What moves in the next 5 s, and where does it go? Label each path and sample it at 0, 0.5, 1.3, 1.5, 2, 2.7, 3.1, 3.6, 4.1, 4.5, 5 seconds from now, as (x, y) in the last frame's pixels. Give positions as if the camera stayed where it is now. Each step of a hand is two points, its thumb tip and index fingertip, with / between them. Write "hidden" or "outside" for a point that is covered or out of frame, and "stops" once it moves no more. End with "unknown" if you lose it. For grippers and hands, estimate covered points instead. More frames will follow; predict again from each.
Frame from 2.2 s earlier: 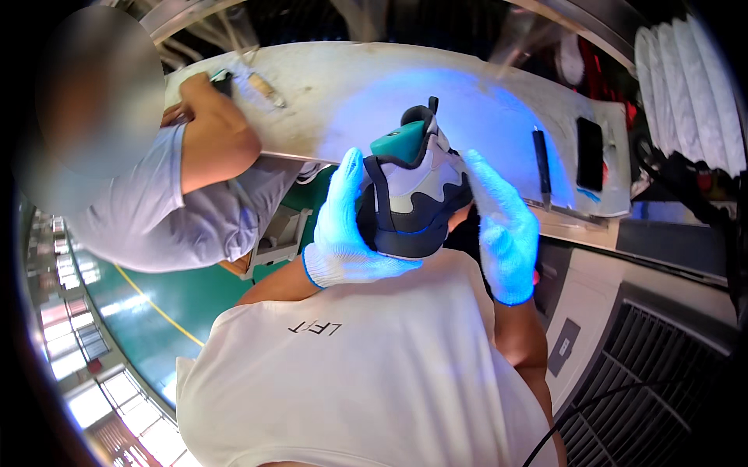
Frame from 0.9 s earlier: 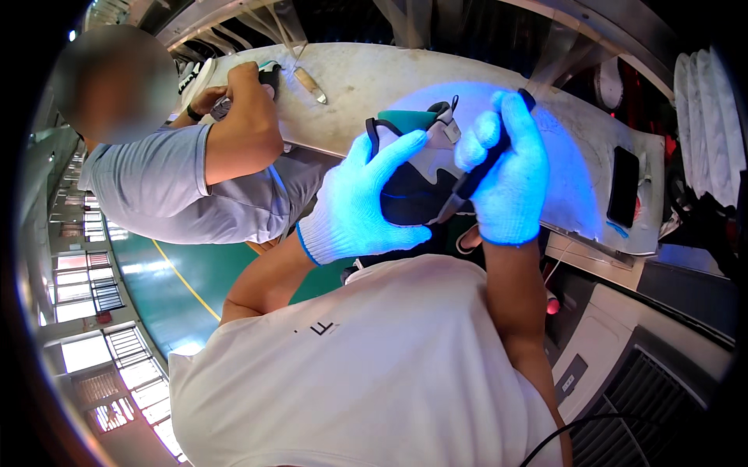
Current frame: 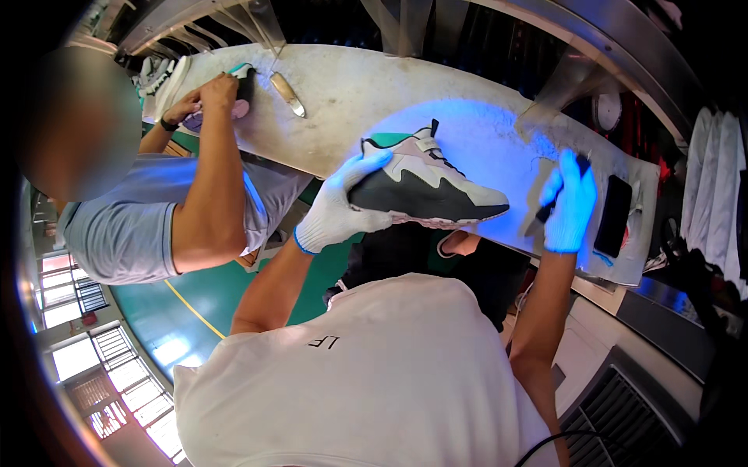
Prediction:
grey and black sneaker on green last: (427, 187) (502, 199) (497, 193) (503, 184) (506, 186) (491, 205) (487, 209) (488, 206) (489, 218) (488, 222) (445, 229)
black-handled knife: (559, 196) (563, 192) (563, 198) (569, 185) (563, 184) (533, 250) (536, 253) (548, 270) (522, 253) (544, 250) (539, 238)
left hand: (388, 224)/(389, 158) (507, 254)/(541, 195) (477, 218)/(525, 149) (481, 212)/(525, 155) (489, 213)/(530, 158) (475, 240)/(521, 193) (469, 242)/(514, 204) (469, 243)/(508, 175) (478, 252)/(510, 192) (483, 256)/(515, 214) (431, 265)/(436, 232)
right hand: (565, 154)/(562, 161) (550, 176)/(549, 172) (543, 154)/(541, 160) (593, 139)/(577, 140) (571, 135)/(558, 152) (485, 241)/(534, 206) (493, 254)/(508, 221) (559, 224)/(541, 231) (536, 207)/(522, 217) (534, 221)/(520, 224) (513, 209)/(501, 207)

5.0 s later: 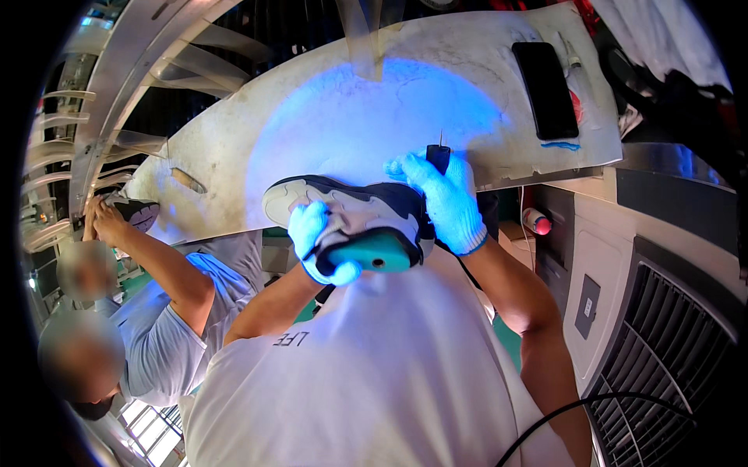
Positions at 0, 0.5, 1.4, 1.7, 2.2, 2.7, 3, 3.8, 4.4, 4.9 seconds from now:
grey and black sneaker on green last: (353, 219) (360, 236) (355, 166) (372, 119) (365, 114) (367, 115) (357, 161) hidden hidden hidden
black-handled knife: (435, 181) (427, 182) (469, 120) (469, 160) (431, 169) (478, 98) (482, 115) stops
left hand: (364, 258)/(339, 230) (382, 274)/(357, 254) (387, 198)/(332, 116) (356, 162)/(339, 85) (351, 163)/(333, 83) (358, 159)/(336, 100) (341, 186)/(307, 148) (341, 170)/(314, 143) (323, 180)/(295, 159) (323, 182)/(295, 160)
right hand: (406, 159)/(398, 163) (402, 163)/(406, 181) (443, 86)/(456, 91) (439, 126)/(451, 125) (398, 169)/(420, 158) (445, 101)/(469, 86) (387, 173)/(387, 116) unknown

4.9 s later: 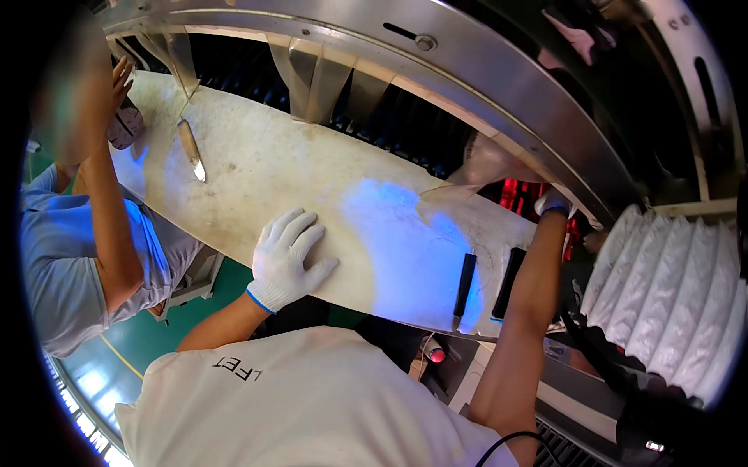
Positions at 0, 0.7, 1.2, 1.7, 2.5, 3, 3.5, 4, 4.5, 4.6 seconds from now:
grey shoe upper on green last: hidden (363, 243) (379, 287) (379, 287) (379, 287) (335, 281) (363, 309) (387, 354) (365, 376) (367, 372)
black sole with pink tread: hidden hidden hidden hidden (427, 273) (399, 284) (404, 308) (390, 378) (361, 394) (362, 394)
left hand: (327, 260)/(319, 228) (378, 283)/(360, 209) (546, 246)/(599, 200) (644, 155)/(635, 142) (375, 302)/(363, 241) (338, 320)/(311, 259) (350, 325)/(364, 315) (373, 353)/(375, 361) (364, 407)/(340, 385) (367, 403)/(338, 387)
right hand: (549, 170)/(557, 170) (396, 281)/(405, 261) (463, 269)/(477, 258) (463, 269)/(477, 260) (397, 329)/(431, 301) (374, 335)/(394, 313) (393, 343)/(407, 333) (405, 381)/(424, 352) (361, 392)/(386, 388) (361, 393)/(386, 390)

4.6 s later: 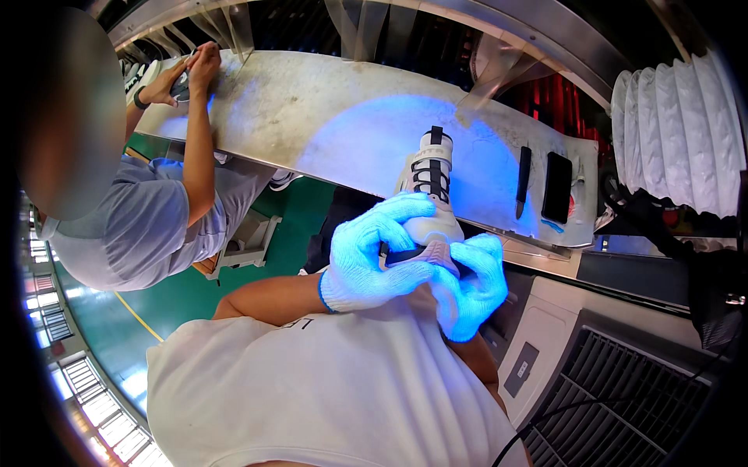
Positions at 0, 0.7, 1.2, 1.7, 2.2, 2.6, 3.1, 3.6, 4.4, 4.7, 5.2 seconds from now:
grey shoe upper on green last: (430, 193) (430, 183) (440, 193) (467, 180) (459, 172) (447, 172) (445, 174) (439, 165) (422, 153) (417, 145) (398, 145)
black sole with pink tread: (425, 258) (424, 258) (427, 271) (432, 242) (418, 224) (403, 218) (408, 227) (405, 214) (388, 195) (386, 187) (365, 189)
left hand: (431, 268)/(401, 250) (433, 265)/(404, 252) (400, 262)/(418, 227) (420, 251)/(425, 205) (403, 233)/(409, 193) (399, 221)/(395, 181) (394, 223)/(395, 182) (384, 217)/(390, 175) (360, 196)/(373, 159) (354, 185)/(371, 147) (355, 184)/(354, 132)
right hand: (424, 264)/(450, 249) (430, 256)/(456, 253) (395, 260)/(440, 219) (400, 235)/(456, 186) (385, 220)/(436, 183) (366, 216)/(423, 172) (379, 237)/(428, 196) (375, 222)/(425, 175) (368, 209)/(406, 193) (368, 203)/(410, 172) (349, 199)/(391, 156)

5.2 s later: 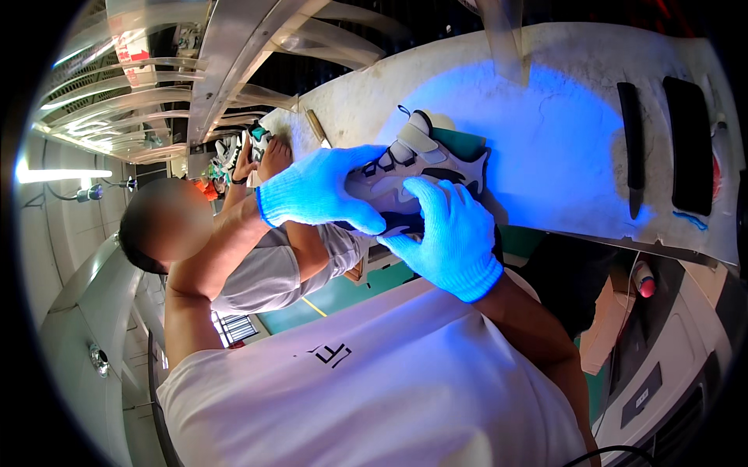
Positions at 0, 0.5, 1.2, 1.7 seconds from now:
grey shoe upper on green last: (411, 167) (416, 173) (394, 228) (401, 219)
black sole with pink tread: (401, 224) (401, 230) (398, 268) (397, 264)
left hand: (379, 228)/(384, 157) (415, 212)/(376, 165) (361, 287)/(358, 214) (358, 284)/(361, 235)
right hand: (392, 235)/(411, 182) (389, 238)/(410, 175) (406, 276)/(435, 206) (419, 270)/(437, 203)

